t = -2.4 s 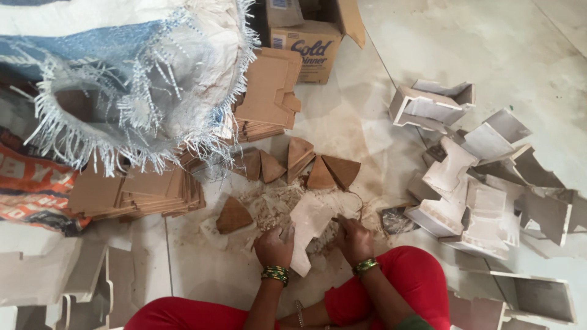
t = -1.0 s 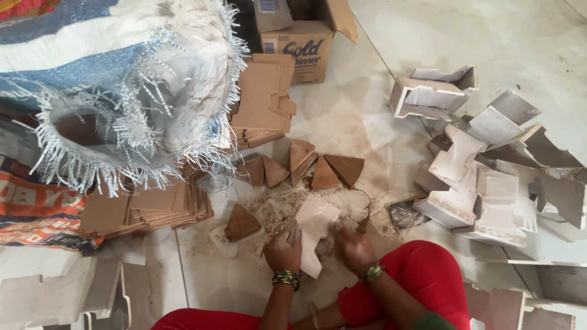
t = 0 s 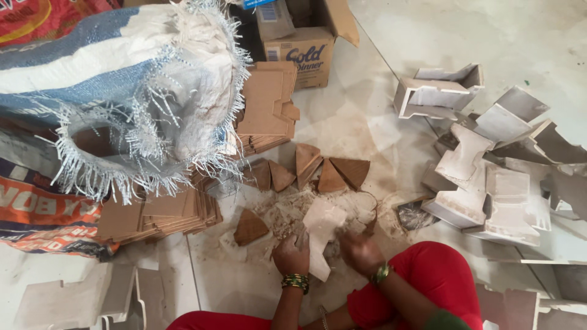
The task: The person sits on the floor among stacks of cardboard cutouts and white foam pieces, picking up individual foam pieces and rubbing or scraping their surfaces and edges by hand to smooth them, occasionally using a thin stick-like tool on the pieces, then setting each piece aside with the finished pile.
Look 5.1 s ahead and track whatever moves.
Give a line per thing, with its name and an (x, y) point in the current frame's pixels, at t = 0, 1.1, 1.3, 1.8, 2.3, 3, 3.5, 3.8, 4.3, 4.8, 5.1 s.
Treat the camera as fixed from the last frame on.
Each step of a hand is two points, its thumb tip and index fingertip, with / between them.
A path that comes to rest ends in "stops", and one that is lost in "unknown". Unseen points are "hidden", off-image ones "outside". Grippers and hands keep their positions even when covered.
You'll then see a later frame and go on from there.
left hand: (309, 226)/(299, 236) (311, 225)/(302, 237) (311, 223)/(301, 235) (312, 224)/(303, 237) (311, 223)/(301, 241) (308, 226)/(304, 232) (310, 224)/(306, 235) (310, 224)/(306, 235) (306, 222)/(304, 235) (298, 221)/(303, 223) (294, 222)/(304, 225)
right hand: (339, 230)/(329, 216) (341, 234)/(330, 219) (342, 228)/(337, 215) (342, 232)/(331, 218) (345, 224)/(344, 221) (332, 245)/(319, 237) (343, 242)/(336, 221) (346, 231)/(334, 223) (346, 235)/(331, 219) (327, 235)/(309, 223) (321, 229)/(308, 220)

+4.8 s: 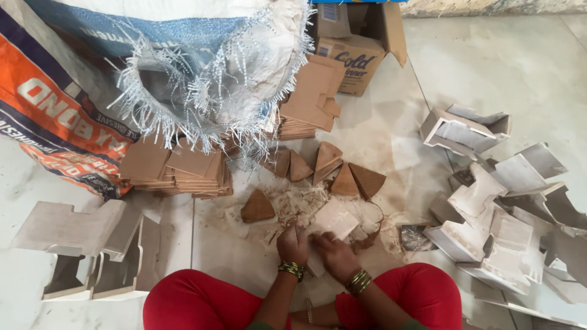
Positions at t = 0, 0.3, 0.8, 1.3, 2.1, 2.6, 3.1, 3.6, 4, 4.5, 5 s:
white notched box-shaped piece: (329, 226) (327, 226) (328, 227) (324, 231) (330, 228) (326, 234) (320, 236) (319, 239) (330, 229) stops
small dark sandpaper piece: hidden hidden hidden hidden hidden hidden (343, 226) (327, 221) hidden hidden hidden
left hand: (302, 215)/(305, 218) (299, 214)/(306, 220) (299, 214)/(305, 222) (302, 213)/(303, 227) (301, 214)/(304, 223) (303, 213)/(303, 227) (271, 208)/(298, 216) (278, 203)/(289, 199) (270, 208)/(294, 219) (271, 205)/(286, 227) (270, 204)/(296, 221)
right hand: (325, 236)/(312, 219) (321, 228)/(311, 216) (315, 237)/(307, 219) (331, 211)/(321, 196) (331, 232)/(318, 211) (335, 238)/(332, 214) (347, 238)/(337, 216) (321, 235)/(311, 219) (307, 246)/(301, 225) (320, 243)/(310, 226) (315, 264)/(302, 254)

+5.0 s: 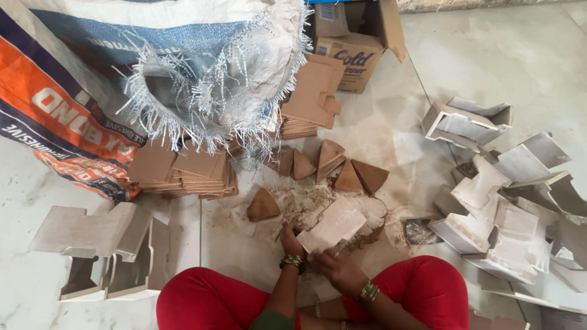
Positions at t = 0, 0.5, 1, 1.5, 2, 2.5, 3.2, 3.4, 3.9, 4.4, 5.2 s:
small dark sandpaper piece: hidden (351, 228) (334, 241) hidden hidden hidden hidden hidden hidden hidden hidden
left hand: (275, 203)/(301, 219) (274, 204)/(290, 226) (287, 208)/(305, 221) (297, 207)/(298, 229) (299, 207)/(299, 227) (299, 206)/(296, 229) (293, 210)/(305, 225) (275, 208)/(293, 220) (274, 209)/(301, 218) (277, 206)/(303, 220) (272, 205)/(296, 220)
right hand: (321, 260)/(308, 251) (350, 244)/(338, 229) (341, 248)/(330, 232) (352, 236)/(346, 220) (356, 225)/(349, 210) (345, 221)/(343, 201) (308, 244)/(305, 234) (331, 234)/(333, 219) (310, 243)/(302, 229) (302, 253)/(292, 241) (365, 226)/(359, 217)

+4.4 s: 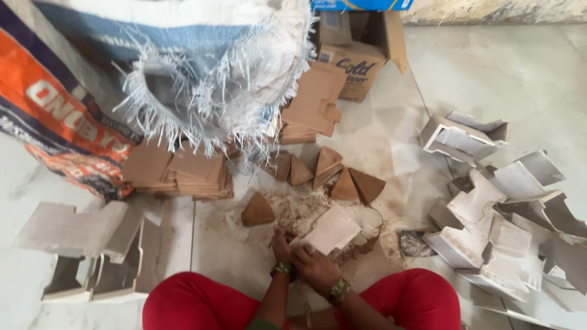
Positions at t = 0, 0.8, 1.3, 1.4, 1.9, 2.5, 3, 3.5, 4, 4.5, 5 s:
white notched box-shaped piece: (328, 233) (321, 240) (319, 243) (320, 242) (318, 238) (323, 230) (320, 231) (321, 232) (315, 220) (302, 219) (298, 228)
left hand: (272, 211)/(297, 227) (267, 210)/(290, 226) (284, 208)/(289, 219) (298, 214)/(291, 219) (317, 261)/(298, 218) (312, 246)/(307, 219) (301, 239)/(300, 212) (302, 242)/(300, 211) (317, 251)/(303, 218) (308, 227)/(307, 224) (314, 246)/(315, 227)
right hand: (296, 260)/(286, 247) (360, 235)/(354, 226) (354, 222)/(349, 216) (351, 222)/(345, 217) (341, 231)/(335, 220) (372, 218)/(365, 209) (364, 221)/(357, 213) (355, 227)/(349, 221) (369, 222)/(365, 216) (369, 222)/(364, 216) (353, 239)/(355, 230)

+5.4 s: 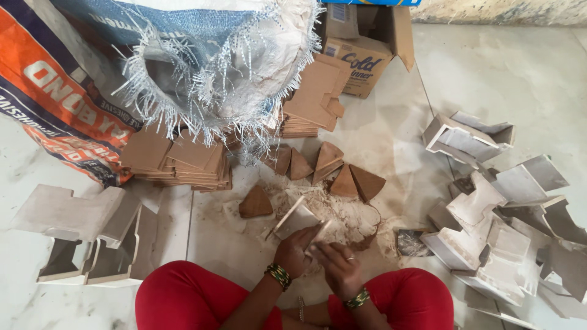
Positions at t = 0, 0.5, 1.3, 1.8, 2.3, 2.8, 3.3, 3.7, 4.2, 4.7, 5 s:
left hand: (315, 249)/(321, 222) (312, 257)/(319, 239) (319, 253)/(324, 233) (322, 252)/(325, 240) (322, 250)/(326, 238) (318, 253)/(325, 240) (315, 255)/(320, 240) (316, 254)/(319, 243) (313, 256)/(320, 243) stops
right hand: (330, 257)/(314, 246) (324, 263)/(312, 248) (331, 253)/(323, 239) (344, 239)/(333, 223) (343, 247)/(333, 233) (336, 249)/(322, 236) (336, 251)/(329, 233) (338, 250)/(328, 232) (340, 251)/(330, 234) stops

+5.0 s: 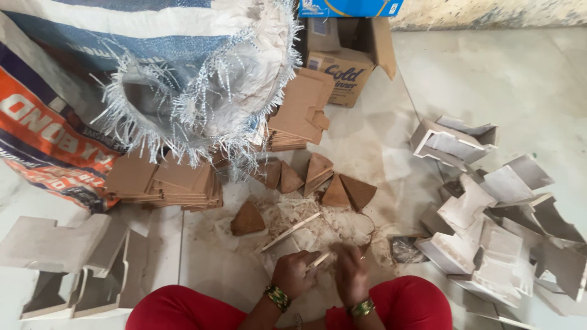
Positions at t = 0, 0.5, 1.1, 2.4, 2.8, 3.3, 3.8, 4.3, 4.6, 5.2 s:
small dark sandpaper piece: hidden hidden hidden hidden hidden (314, 254) (321, 248) (327, 242) (331, 239) hidden
right hand: (337, 259)/(328, 246) (337, 264)/(325, 250) (338, 259)/(329, 244) (338, 262)/(328, 250) (328, 263)/(320, 248) (321, 254)/(314, 241) (331, 254)/(324, 232) (327, 251)/(327, 232) (329, 252)/(324, 234) (326, 254)/(321, 237)

